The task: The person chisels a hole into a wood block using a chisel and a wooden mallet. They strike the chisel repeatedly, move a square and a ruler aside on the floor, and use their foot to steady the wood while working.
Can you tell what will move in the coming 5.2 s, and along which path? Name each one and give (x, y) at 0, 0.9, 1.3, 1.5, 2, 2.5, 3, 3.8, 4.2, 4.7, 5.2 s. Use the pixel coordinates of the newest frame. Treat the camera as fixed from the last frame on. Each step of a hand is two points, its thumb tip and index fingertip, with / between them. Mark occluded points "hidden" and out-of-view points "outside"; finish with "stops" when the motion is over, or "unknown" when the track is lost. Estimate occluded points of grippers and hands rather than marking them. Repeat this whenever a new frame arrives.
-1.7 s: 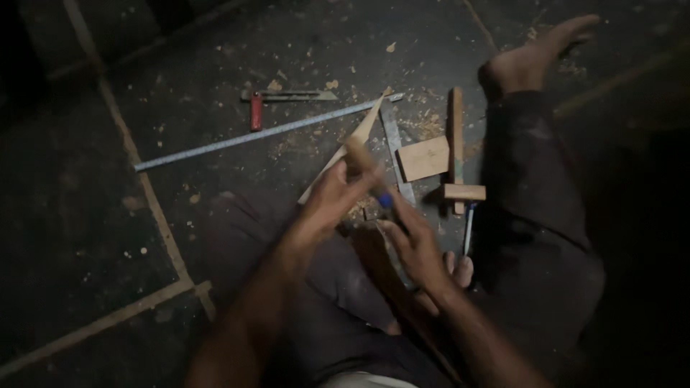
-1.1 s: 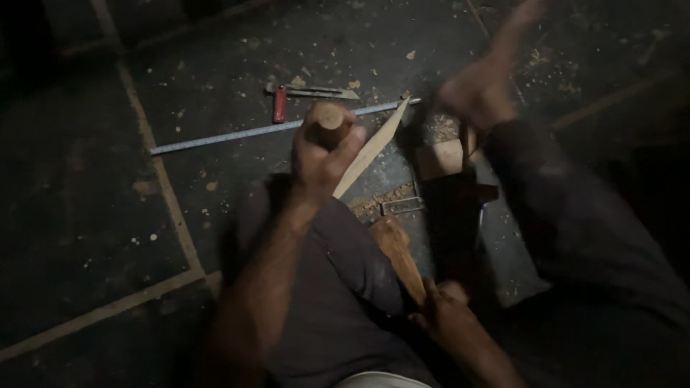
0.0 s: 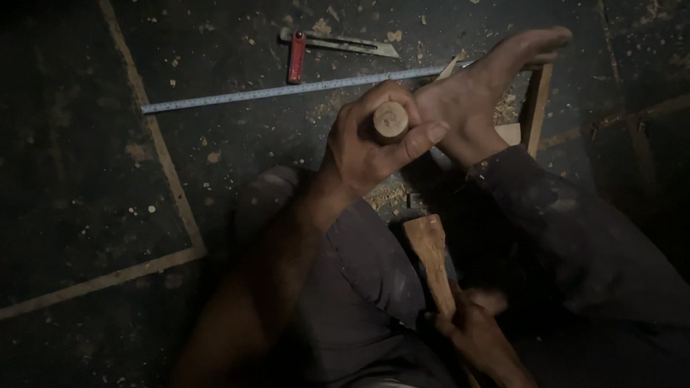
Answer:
wooden-handled chisel: (388, 124) (401, 123) (421, 146) (404, 142) (373, 125) (383, 121) (411, 127) (393, 110) (386, 106) (385, 99) (451, 99)
wooden mallet: (437, 272) (652, 247) (613, 238) (598, 234) (549, 223) (544, 248) (651, 219) (526, 199) (533, 237) outside (633, 189)
left hand: (437, 133)/(409, 129) (444, 136)/(422, 130) (453, 159)/(433, 145) (447, 148)/(426, 141) (417, 130)/(399, 126) (425, 126)/(403, 129) (448, 134)/(429, 127) (432, 125)/(420, 127) (430, 111)/(405, 114) (432, 104)/(414, 91) (477, 121)/(465, 103)
right hand: (430, 314)/(445, 280) (553, 306)/(575, 294) (487, 174)/(511, 137) (479, 180)/(497, 131) (521, 269)/(533, 226) (520, 294)/(522, 254) (509, 205)/(586, 162) (515, 281)/(563, 223) (516, 292)/(534, 249) (508, 184)/(604, 151) (416, 101)/(482, 49)

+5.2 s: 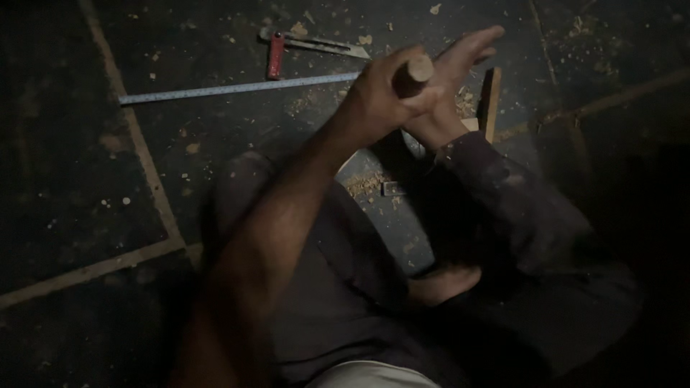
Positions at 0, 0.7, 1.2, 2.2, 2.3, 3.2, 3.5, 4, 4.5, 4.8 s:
wooden-handled chisel: (410, 80) (418, 80) (415, 78) (357, 125) (352, 114) (353, 90) (389, 120) (380, 122) (374, 115) (378, 109)
wooden mallet: (561, 144) (482, 94) (488, 140) (498, 208) (498, 206) (556, 177) (537, 174) (506, 169) (475, 165) (493, 200)
left hand: (434, 98)/(422, 84) (445, 94)/(432, 74) (439, 88)/(434, 60) (395, 113)/(376, 117) (393, 114)/(374, 115) (392, 102)/(375, 96) (421, 127)/(402, 122) (412, 131)/(392, 129) (406, 120)/(398, 113) (405, 122)/(394, 114)
right hand: (381, 89)/(436, 42) (473, 173)/(506, 114) (410, 124)/(429, 85) (488, 257)/(503, 223) (488, 258)/(504, 223) (520, 250)/(542, 215) (444, 119)/(482, 68) (409, 101)/(437, 43) (476, 242)/(502, 191) (483, 253)/(498, 224)

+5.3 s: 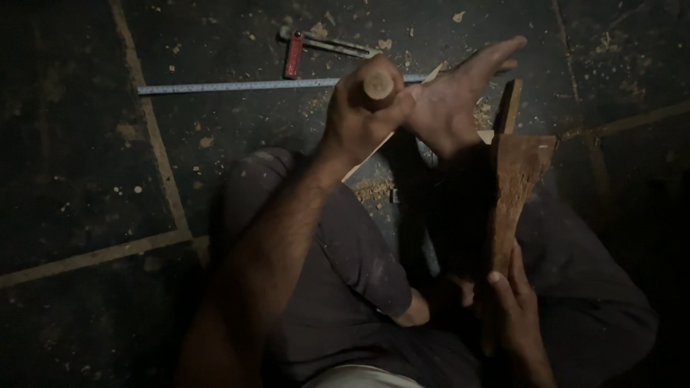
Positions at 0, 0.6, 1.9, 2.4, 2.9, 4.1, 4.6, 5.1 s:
wooden-handled chisel: (375, 92) (392, 104) hidden (421, 104) (466, 56) (395, 92) (386, 90) (394, 107)
wooden mallet: (509, 216) (534, 209) (458, 119) (512, 114) (518, 197) (515, 203) (529, 199) (443, 129)
left hand: (412, 95)/(394, 98) (424, 108)/(407, 109) (443, 117)/(435, 109) (452, 115)/(441, 98) (494, 64)/(478, 73) (424, 103)/(411, 101) (422, 99)/(408, 102) (427, 131)/(420, 109)
right hand: (494, 269)/(511, 241) (511, 272)/(532, 239) (463, 164)/(507, 108) (480, 211)/(511, 152) (501, 255)/(518, 230) (497, 258)/(511, 222) (512, 263)/(528, 229) (472, 226)/(505, 166)

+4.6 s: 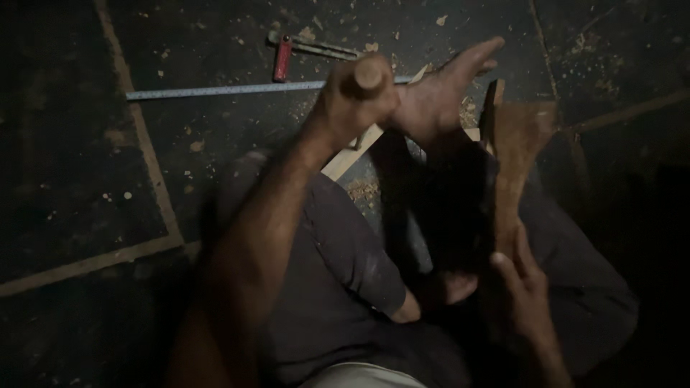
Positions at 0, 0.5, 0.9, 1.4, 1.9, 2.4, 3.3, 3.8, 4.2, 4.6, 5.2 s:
wooden-handled chisel: (365, 88) (374, 104) (381, 117) (370, 116) (357, 113) (370, 117) (351, 76) (381, 86) (391, 89) (400, 90) (389, 99)
wooden mallet: (510, 189) (423, 125) (507, 145) (685, 188) (458, 150) (472, 193) (472, 193) (471, 188) (582, 177) (538, 149) (473, 108)
left hand: (400, 96)/(387, 99) (407, 126)/(399, 105) (410, 128)/(396, 122) (397, 127)/(385, 122) (391, 120)/(382, 117) (404, 121)/(386, 126) (386, 73)/(370, 85) (409, 84)/(395, 90) (418, 93)/(401, 96) (428, 97)/(408, 95) (417, 101)/(416, 95)
right hand: (497, 252)/(511, 219) (456, 217)/(483, 157) (378, 83)/(500, 44) (511, 202)/(568, 135) (459, 229)/(487, 179) (467, 249)/(477, 217) (465, 253)/(480, 220) (465, 250)/(477, 215) (509, 233)/(563, 196) (372, 79)/(473, 24) (425, 144)/(510, 83)

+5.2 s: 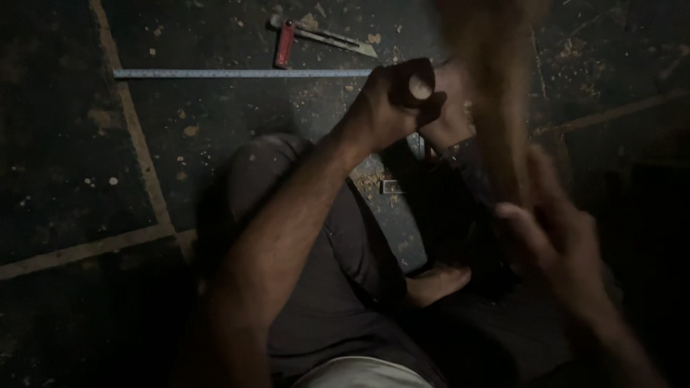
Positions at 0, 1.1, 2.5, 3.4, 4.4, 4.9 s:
wooden-handled chisel: (413, 91) (416, 103) (476, 25) (411, 11) (451, 52) (460, 44)
wooden mallet: (498, 108) (572, 97) (520, 175) (536, 172) hidden hidden
left hand: (443, 95)/(442, 89) (441, 118)/(446, 104) (508, 34)/(480, 51) outside (465, 69)/(456, 57) (483, 58)/(476, 41)
right hand: (443, 140)/(539, 85) (550, 226)/(622, 156) (502, 238)/(520, 211) (509, 245)/(526, 213) (394, 64)/(440, 17) (401, 68)/(416, 46)

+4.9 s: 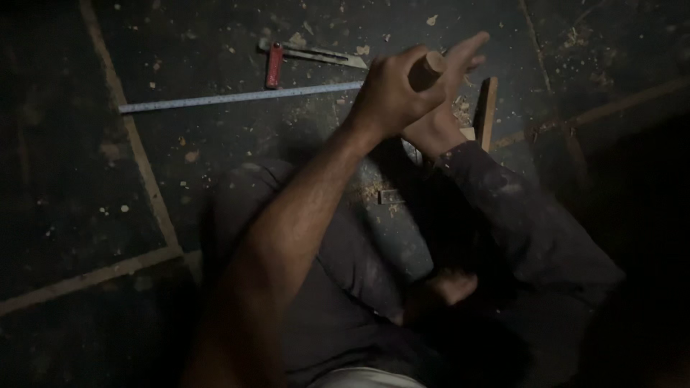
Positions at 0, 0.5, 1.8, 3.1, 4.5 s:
wooden-handled chisel: (426, 71) (422, 77) (361, 81) (406, 104) (389, 105)
wooden mallet: hidden hidden (551, 168) hidden (476, 186)
left hand: (449, 82)/(441, 66) (444, 92)/(441, 73) (397, 72)/(379, 92) (426, 107)/(415, 103) (410, 116)/(396, 113)
right hand: (376, 96)/(389, 74) (385, 94)/(486, 38) (510, 235)/(525, 203) (383, 88)/(489, 45) (475, 263)/(485, 221)

